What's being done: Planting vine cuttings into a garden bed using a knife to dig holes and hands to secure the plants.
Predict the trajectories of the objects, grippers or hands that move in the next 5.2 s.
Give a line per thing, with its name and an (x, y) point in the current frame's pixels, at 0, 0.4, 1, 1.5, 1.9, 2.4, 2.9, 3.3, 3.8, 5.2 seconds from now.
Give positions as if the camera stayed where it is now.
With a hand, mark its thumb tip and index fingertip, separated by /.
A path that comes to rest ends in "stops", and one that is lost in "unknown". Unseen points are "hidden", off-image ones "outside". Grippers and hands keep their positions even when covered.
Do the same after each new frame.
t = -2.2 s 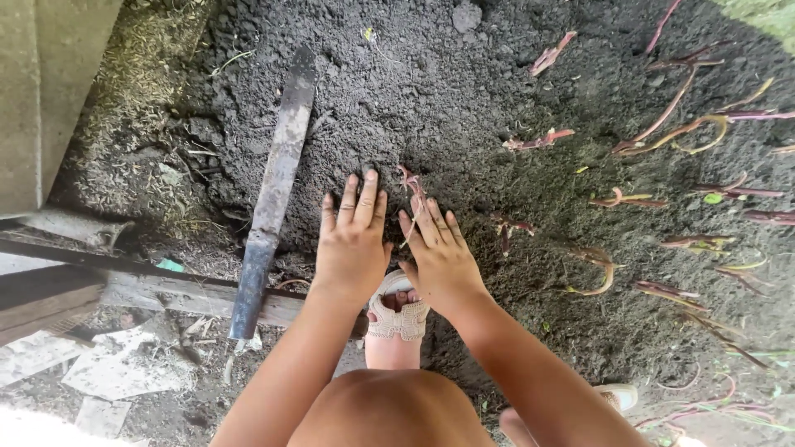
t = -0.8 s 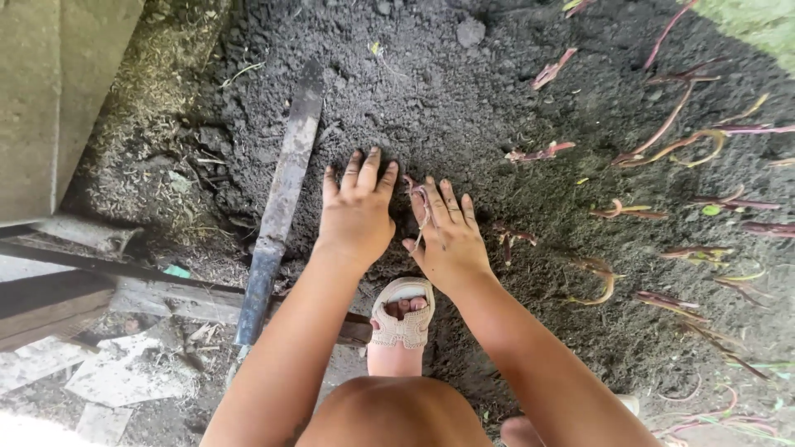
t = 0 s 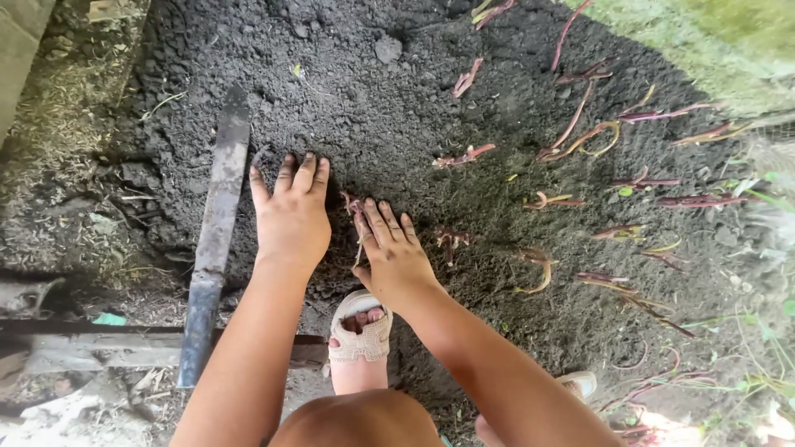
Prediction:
large knife with dark handle: (216, 231) (216, 231) (216, 231) (216, 231) (225, 235) (280, 153) (525, 188) (501, 236) (501, 211) (503, 220)
left hand: (310, 207)/(323, 164) (311, 224)/(316, 190) (326, 251)/(324, 207) (299, 242)/(273, 203) (219, 265)/(214, 288) (291, 189)/(304, 182) (330, 121)/(339, 102) (344, 162)/(332, 138) (323, 143)/(323, 131) (319, 141)/(325, 133)
right hand: (355, 271)/(358, 216) (357, 275)/(361, 218) (354, 278)/(360, 217) (358, 275)/(360, 220) (376, 296)/(371, 263) (365, 311)/(358, 219) (624, 240)/(611, 215) (534, 282)/(534, 252) (567, 252)/(561, 227) (559, 253)/(559, 238)

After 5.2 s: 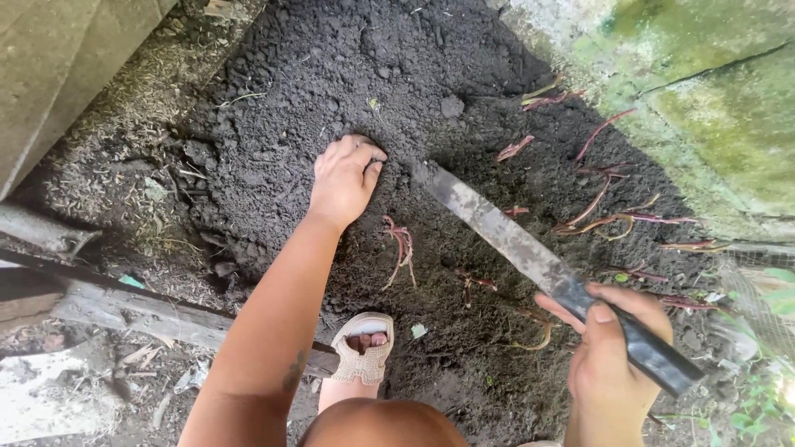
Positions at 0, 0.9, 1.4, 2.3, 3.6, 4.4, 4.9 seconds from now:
large knife with dark handle: (547, 271) (549, 253) (501, 233) (552, 253) (503, 246) (507, 242) (550, 245)
left hand: (377, 165)/(383, 160) (379, 157)/(387, 142) (397, 181)/(395, 169) (405, 182)/(427, 145) (399, 185)/(400, 180) (391, 176)/(397, 173) (377, 154)/(376, 146)
right hand: (597, 308)/(600, 294) (610, 291)/(612, 276) (529, 252)/(528, 238) (620, 290)/(623, 277) (528, 271)/(526, 257) (548, 268)/(549, 250) (607, 275)/(612, 263)

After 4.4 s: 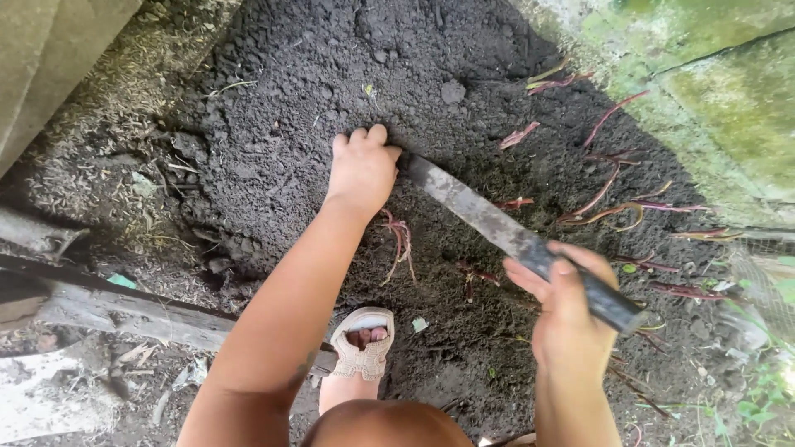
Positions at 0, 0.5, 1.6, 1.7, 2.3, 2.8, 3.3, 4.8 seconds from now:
large knife with dark handle: (513, 237) (558, 241) (567, 243) (559, 240) (552, 240) (548, 231) (312, 231) (294, 395)
left hand: (390, 165)/(396, 162) (374, 141)/(373, 134) (373, 132)/(373, 122) (380, 163)/(389, 138) (385, 159)/(414, 143) (284, 147)/(275, 138) (330, 232)/(327, 217) (416, 288)/(419, 272)
right hand: (557, 265)/(558, 245) (621, 273)/(626, 259) (611, 274)/(614, 267) (600, 271)/(596, 261) (589, 275)/(590, 258) (602, 283)/(617, 265) (348, 344)/(316, 326) outside

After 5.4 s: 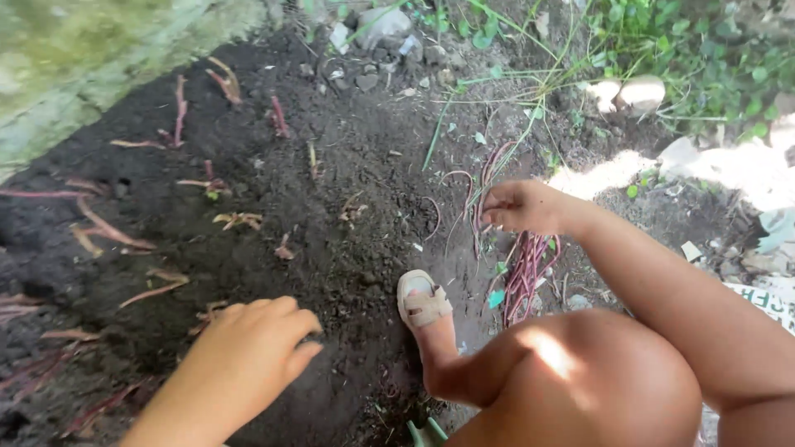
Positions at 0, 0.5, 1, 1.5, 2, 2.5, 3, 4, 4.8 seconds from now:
bunch of pink and tan vine cuttings: (478, 211) (478, 211) (470, 202) (404, 211) (390, 209) (387, 206) (402, 209) (402, 209) (346, 217)
left hand: (314, 354)/(309, 344) (431, 255)/(441, 250) (435, 249)/(445, 245) (413, 229)/(417, 231) (401, 235)/(405, 225) (397, 231)/(401, 225) (409, 220)/(410, 218) (406, 227)/(413, 219) (346, 257)/(349, 247)
right hand: (487, 218)/(486, 222) (488, 213)/(487, 219) (471, 203)/(470, 213) (450, 227)/(443, 230) (484, 179)/(485, 187) (480, 174)/(491, 183) (445, 220)/(436, 219) (459, 205)/(463, 203) (369, 209)/(363, 203)

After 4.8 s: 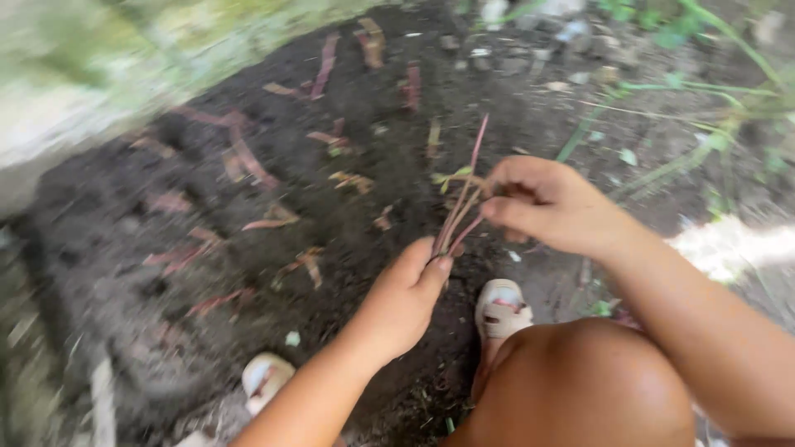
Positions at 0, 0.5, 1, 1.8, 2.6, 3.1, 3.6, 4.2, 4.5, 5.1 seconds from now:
bunch of pink and tan vine cuttings: (457, 211) (224, 338) (74, 341) (133, 271) (148, 276) (148, 276) (163, 267) (146, 273) (149, 277) (134, 280)
left hand: (449, 254)/(453, 243) (191, 409)/(212, 396) (57, 395)/(52, 387) (144, 340)/(107, 316) (153, 297)/(148, 290) (153, 312)/(115, 291) (163, 293)/(143, 278) (152, 294)/(141, 286) (153, 293)/(148, 293) (70, 335)/(60, 324)
right hand: (488, 212)/(483, 205) (182, 393)/(158, 378) (37, 390)/(58, 352) (128, 289)/(133, 277) (157, 280)/(153, 280) (165, 286)/(139, 257) (171, 270)/(163, 257) (165, 276)/(167, 276) (167, 276)/(169, 277) (139, 227)/(136, 225)

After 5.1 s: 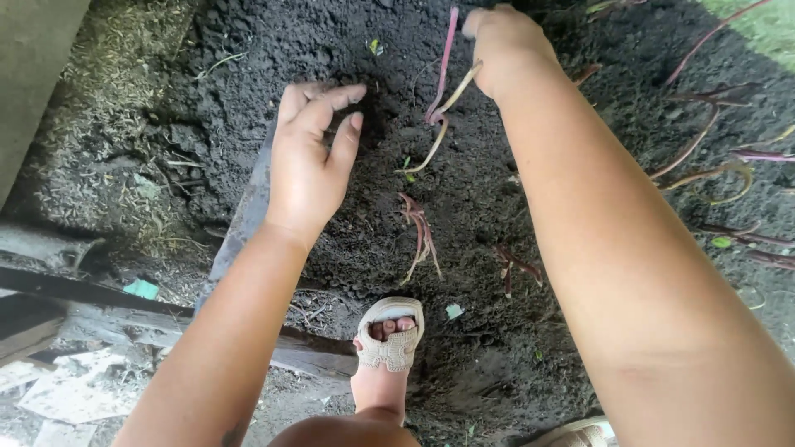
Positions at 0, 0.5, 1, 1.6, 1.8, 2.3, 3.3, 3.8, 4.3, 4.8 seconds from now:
large knife with dark handle: (246, 217) (246, 217) (246, 217) (274, 144) (468, 120) (657, 137) (651, 127) (367, 112) (296, 120) (258, 109)
left hand: (352, 118)/(359, 90) (358, 111)/(366, 86) (259, 111)/(252, 97) (239, 73)/(261, 83) (412, 4)/outside (316, 30)/(328, 10) (335, 79)/(351, 64) (417, 167)/(407, 137) (309, 190)/(289, 155) (315, 188)/(313, 175)

